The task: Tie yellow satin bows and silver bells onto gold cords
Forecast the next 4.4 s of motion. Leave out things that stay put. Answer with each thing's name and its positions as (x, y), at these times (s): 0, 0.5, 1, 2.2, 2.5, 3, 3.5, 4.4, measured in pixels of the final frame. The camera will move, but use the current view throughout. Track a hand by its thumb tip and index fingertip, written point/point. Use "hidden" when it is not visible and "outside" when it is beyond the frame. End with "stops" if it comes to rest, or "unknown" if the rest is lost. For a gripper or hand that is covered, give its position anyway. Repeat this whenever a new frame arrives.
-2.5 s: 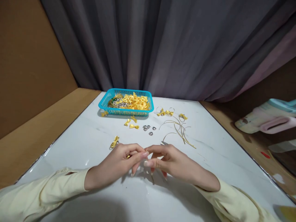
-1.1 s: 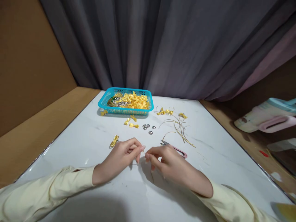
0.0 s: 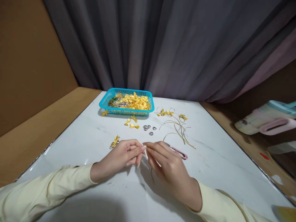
left hand: (148, 148)/(142, 156) (145, 145)/(140, 156) (141, 146)/(145, 146) (143, 151)/(144, 157) (145, 149)/(144, 156) (145, 151)/(144, 158) (147, 151)/(149, 155) (145, 152)/(146, 155)
right hand: (149, 154)/(141, 153) (150, 154)/(139, 150) (148, 152)/(139, 154) (149, 151)/(143, 156) (150, 152)/(146, 150) (161, 162)/(149, 160) (161, 159)/(151, 159) (151, 158)/(150, 170)

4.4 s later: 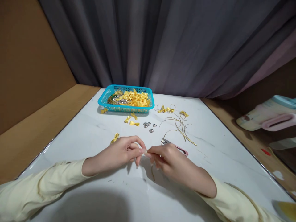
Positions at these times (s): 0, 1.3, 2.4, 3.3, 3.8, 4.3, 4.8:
yellow satin bow: (134, 123) (134, 123) (134, 123) (139, 124) (151, 150) (149, 153) (151, 154)
gold cord: (152, 168) hidden (151, 160) (153, 165) (153, 167) (153, 168) (153, 170)
left hand: (146, 150)/(147, 153) (144, 184)/(150, 188) (153, 209)/(157, 195) (142, 122)/(140, 125) (153, 149)/(153, 148) (154, 153)/(150, 153) (155, 163)/(152, 154)
right hand: (152, 155)/(151, 167) (143, 143)/(144, 175) (158, 148)/(157, 150) (161, 150)/(161, 156) (161, 153)/(158, 157) (158, 156)/(155, 159) (157, 155)/(155, 156)

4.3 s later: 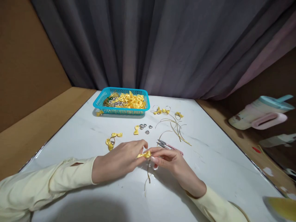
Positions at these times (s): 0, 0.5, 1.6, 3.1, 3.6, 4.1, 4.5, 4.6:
yellow satin bow: hidden hidden (124, 156) (151, 151) stops
yellow satin bow: (144, 155) (146, 156) (132, 138) stops
left hand: (148, 155)/(145, 154) (150, 164)/(147, 155) (116, 151)/(119, 157) (151, 149)/(147, 160) (149, 153)/(149, 157) stops
right hand: (152, 157)/(150, 161) (152, 157)/(150, 157) (155, 150)/(152, 153) (158, 151)/(155, 152) (158, 155)/(156, 156) (159, 160)/(154, 169) stops

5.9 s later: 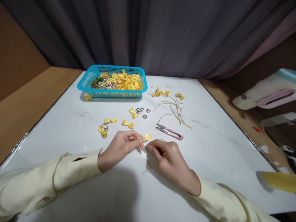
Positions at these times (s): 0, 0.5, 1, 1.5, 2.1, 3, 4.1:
yellow satin bow: (146, 138) (147, 138) (151, 146) (150, 143) (141, 146) (150, 158) (149, 160)
gold cord: (147, 155) (147, 156) (147, 159) (147, 156) (146, 160) (154, 142) (155, 145)
left hand: (146, 139)/(145, 146) (147, 140)/(147, 146) (148, 145)/(150, 149) (145, 140)/(146, 130) (147, 148)/(153, 145) (151, 153)/(153, 161) (152, 157)/(149, 167)
right hand: (152, 147)/(149, 156) (152, 146)/(150, 153) (156, 134)/(161, 133) (153, 133)/(163, 129) (146, 137)/(146, 127) (156, 127)/(161, 118) (174, 118)/(178, 122)

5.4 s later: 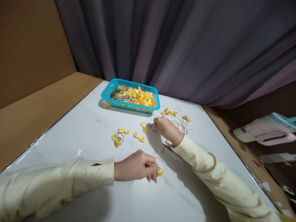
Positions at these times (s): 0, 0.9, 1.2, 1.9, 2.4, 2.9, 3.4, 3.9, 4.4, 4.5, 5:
yellow satin bow: (158, 171) (157, 170) (158, 170) (155, 162) (157, 156) (159, 148) (165, 151) stops
gold cord: (161, 160) (161, 160) (161, 161) (165, 171) (166, 174) (164, 165) (170, 165) (167, 163) stops
silver bell: (153, 125) (153, 125) (153, 125) (154, 122) (197, 131) (157, 154) (159, 158) (161, 162) (157, 161) stops
left hand: (161, 169)/(158, 179) (161, 168)/(158, 177) (160, 169)/(157, 178) (160, 164)/(154, 167) (157, 154)/(154, 159) (159, 147)/(158, 149) (164, 148)/(161, 153) (163, 147)/(158, 157) (164, 148)/(159, 155) stops
right hand: (152, 128)/(153, 124) (151, 124)/(151, 120) (149, 124)/(149, 120) (151, 124)/(154, 124) (202, 132)/(203, 137) (209, 206)/(210, 215) (181, 170)/(174, 167) (180, 167)/(172, 168) (178, 168)/(171, 171) stops

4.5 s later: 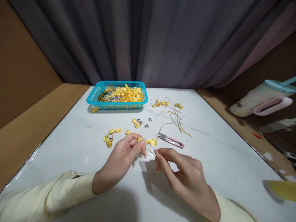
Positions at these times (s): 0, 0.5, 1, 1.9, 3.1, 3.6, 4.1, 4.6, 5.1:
yellow satin bow: (148, 142) (148, 141) (148, 141) (148, 144) (150, 145) (154, 155) (159, 171) (165, 192) (156, 160)
gold cord: (152, 152) (152, 152) (152, 152) (152, 152) (153, 153) (156, 161) (145, 149) stops
silver bell: (141, 153) (141, 154) (141, 154) (143, 156) (144, 158) (148, 169) (152, 183) (169, 204) (159, 165)
left hand: (147, 140)/(145, 146) (147, 140)/(145, 146) (147, 140)/(145, 145) (146, 142)/(145, 147) (141, 151)/(150, 150) (144, 158)/(154, 159) (148, 169)/(156, 177) (150, 187)/(160, 205) (151, 158)/(150, 168)
right hand: (161, 156)/(155, 160) (161, 156)/(156, 159) (161, 157)/(155, 159) (159, 157)/(154, 163) (158, 156)/(156, 151) (158, 145)/(158, 144) (154, 160)/(150, 146) (165, 130)/(169, 126) (171, 130)/(175, 130)

